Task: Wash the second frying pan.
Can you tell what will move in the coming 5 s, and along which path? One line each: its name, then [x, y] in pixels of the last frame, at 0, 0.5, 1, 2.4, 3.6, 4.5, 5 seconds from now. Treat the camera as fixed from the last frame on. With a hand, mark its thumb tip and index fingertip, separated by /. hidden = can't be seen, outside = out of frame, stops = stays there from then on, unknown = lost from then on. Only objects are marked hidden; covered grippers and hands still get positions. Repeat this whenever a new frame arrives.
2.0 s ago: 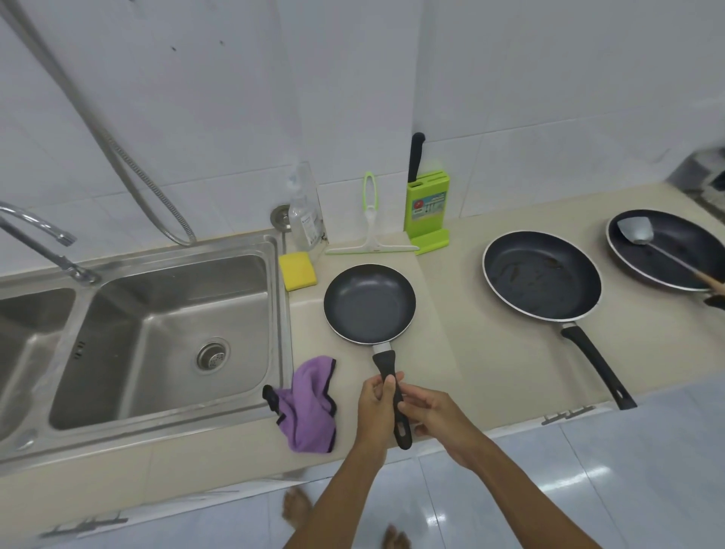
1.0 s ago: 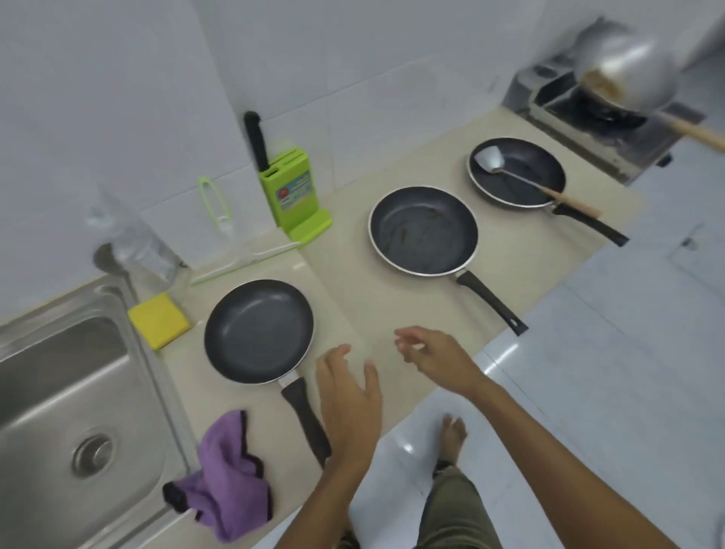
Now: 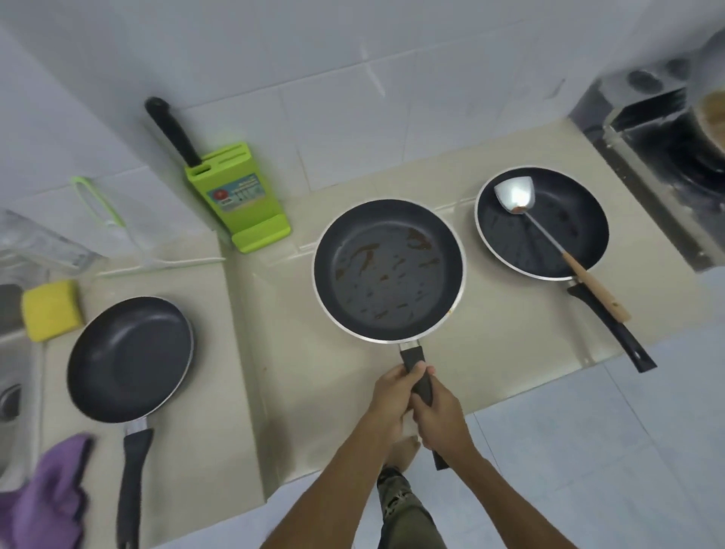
large black frying pan with purple underside: [389, 271] [201, 294] outside outside stops
left hand: [424, 366]/[430, 371] [192, 493]/[216, 488] outside outside outside outside outside
right hand: [413, 389]/[410, 382] [187, 521]/[180, 525] outside outside outside outside outside

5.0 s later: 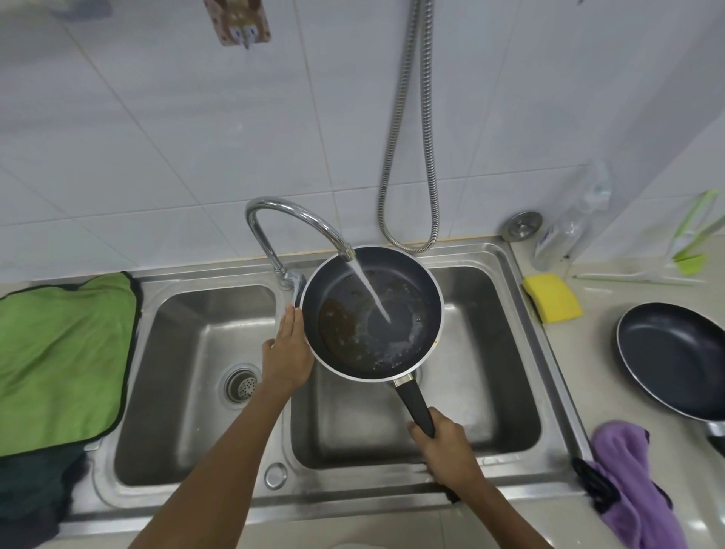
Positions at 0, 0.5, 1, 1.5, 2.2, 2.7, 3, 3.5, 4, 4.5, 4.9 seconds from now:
large black frying pan with purple underside: [372, 314] [402, 326] [397, 325] [397, 320] [376, 325] [366, 345] [358, 336] stops
yellow and green sponge: [552, 297] [552, 297] [552, 297] [552, 297] [552, 297] [552, 297] [552, 297] [552, 297] [552, 297] [540, 286] [413, 362]
chrome faucet lever: [297, 290] [296, 289] [295, 289] [294, 272] stops
left hand: [303, 342]/[295, 310] [299, 342]/[295, 309] [294, 320]/[297, 305] [293, 264]/[283, 256] [399, 395]/[427, 415] [414, 410]/[414, 434] [411, 400]/[413, 424] [413, 392]/[414, 417] [412, 395]/[414, 420] [406, 400]/[407, 423] [405, 398]/[412, 425]
right hand: [412, 426]/[419, 433] [447, 452]/[454, 459] [447, 456]/[453, 463] [446, 450]/[452, 456] [424, 447]/[406, 458] [410, 452]/[401, 434] [410, 441]/[404, 434] [420, 434]/[409, 423] [524, 321]/[531, 313] [534, 303]/[546, 284] [423, 383]/[412, 358]

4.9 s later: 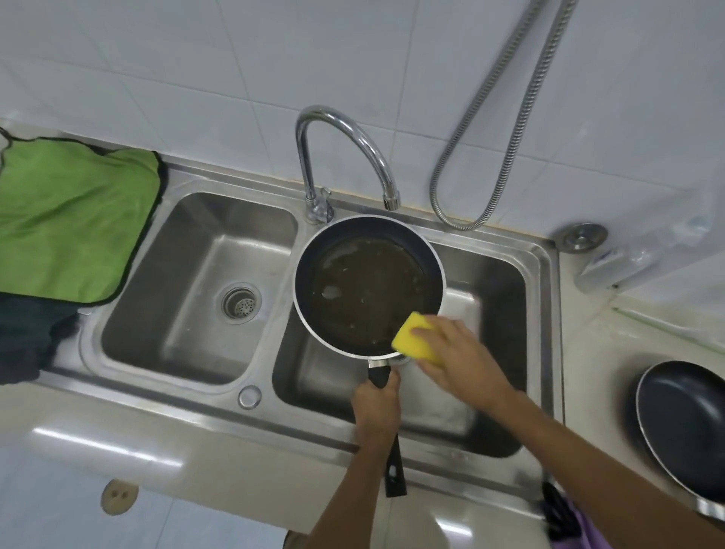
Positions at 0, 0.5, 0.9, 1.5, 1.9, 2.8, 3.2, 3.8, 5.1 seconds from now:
yellow and green sponge: [417, 337] [359, 314] [389, 294] [373, 303] [379, 301] [386, 283] [370, 258] [380, 281] [348, 301]
right hand: [420, 360]/[418, 332] [372, 328]/[362, 318] [406, 324]/[393, 291] [387, 332]/[379, 295] [395, 338]/[388, 297] [396, 315]/[387, 279] [385, 289]/[380, 256] [389, 313]/[384, 276] [360, 329]/[350, 293]

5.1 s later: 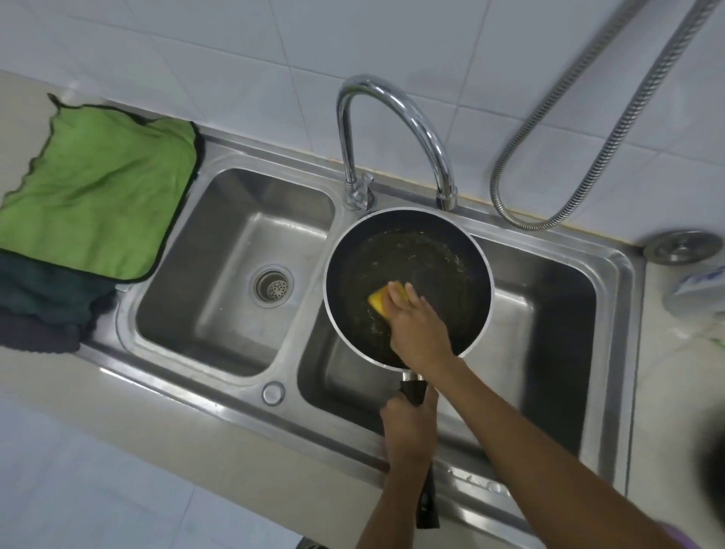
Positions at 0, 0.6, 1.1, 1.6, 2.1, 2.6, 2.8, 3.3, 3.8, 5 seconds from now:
large black frying pan with purple underside: [408, 290] [410, 290] [409, 290] [410, 291] [409, 290] [409, 294] [410, 295] [408, 292] [410, 295] [472, 332]
yellow and green sponge: [383, 300] [364, 284] [385, 321] [433, 283] [353, 277] [531, 315] [520, 333] [590, 341] [675, 351] [688, 374]
left hand: [433, 384]/[433, 406] [425, 398]/[433, 411] [423, 398]/[430, 409] [436, 384]/[433, 409] [424, 395]/[429, 411] [435, 384]/[434, 418] [435, 386]/[432, 421] [432, 384]/[428, 415] [438, 383]/[429, 416] [515, 402]/[520, 414]
right hand: [395, 332]/[387, 291] [375, 314]/[370, 273] [399, 340]/[383, 302] [442, 308]/[444, 276] [364, 295]/[366, 272] [542, 282]/[520, 288] [534, 307]/[514, 325] [558, 305]/[530, 326] [660, 353]/[696, 334] [507, 462]/[508, 462]

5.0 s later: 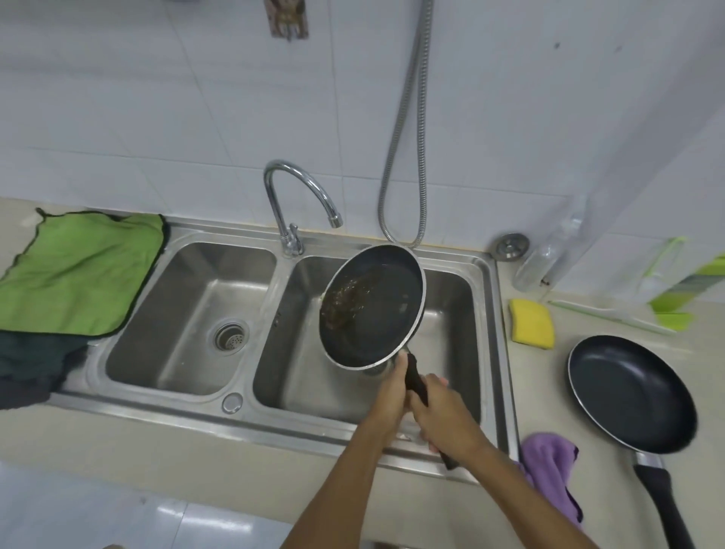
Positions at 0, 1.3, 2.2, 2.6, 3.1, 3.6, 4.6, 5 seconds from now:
large black frying pan with purple underside: [372, 307] [389, 294] [366, 278] [362, 273] [370, 282] [366, 274] [365, 272] [371, 266]
chrome faucet lever: [293, 239] [293, 239] [295, 242] [293, 254] stops
left hand: [408, 348]/[424, 369] [369, 375]/[369, 386] [293, 254]/[290, 236] [314, 349]/[306, 342] [373, 389]/[376, 390] [385, 384]/[383, 379] [377, 387]/[378, 380] [278, 304]/[279, 311]
right hand: [409, 389]/[411, 393] [421, 423]/[411, 379] [381, 403]/[384, 363] [378, 398]/[375, 353] [363, 406]/[361, 366] [379, 400]/[373, 358] [375, 391]/[376, 352] [386, 384]/[390, 348]

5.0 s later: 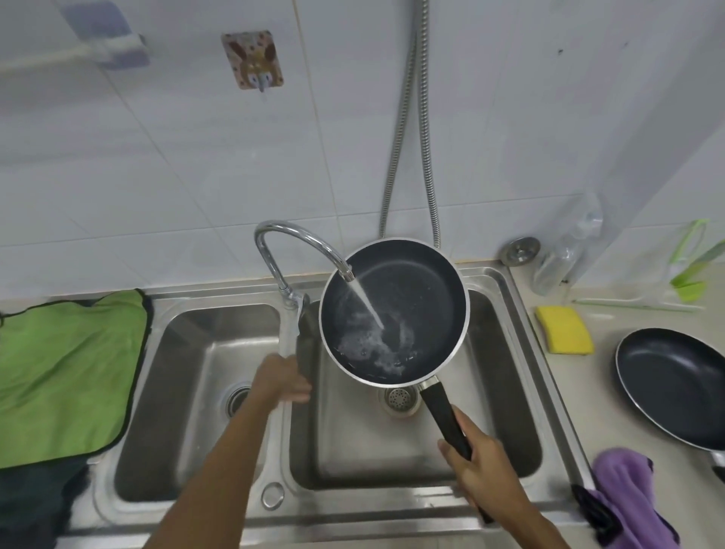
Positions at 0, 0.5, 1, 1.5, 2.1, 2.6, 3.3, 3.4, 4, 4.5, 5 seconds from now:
large black frying pan with purple underside: [394, 312] [413, 324] [426, 308] [432, 309] [435, 342] [476, 393] [477, 385] [479, 380] [477, 349] [484, 325] [491, 309]
purple cloth with black trim: [625, 500] [625, 500] [625, 500] [625, 500] [625, 500] [625, 500] [616, 488] [613, 482] [513, 288] [525, 298] [507, 344]
chrome faucet lever: [301, 307] [298, 309] [299, 293] stops
left hand: [296, 368]/[299, 376] [265, 306]/[289, 321] [277, 275]/[292, 281] [343, 355]/[348, 354] [508, 479]/[513, 493] [549, 528]/[553, 540] [507, 521]/[495, 540] [497, 520]/[485, 535] [447, 490]/[432, 483] [434, 456]/[416, 465] [439, 443]/[418, 457]
right hand: [443, 444]/[439, 402] [476, 454]/[476, 399] [502, 462]/[500, 391] [500, 482]/[499, 417] [488, 519]/[499, 486] outside outside/[608, 531] [614, 525]/[619, 503] [512, 315]/[511, 276] [515, 341]/[499, 306] [507, 377]/[486, 346]

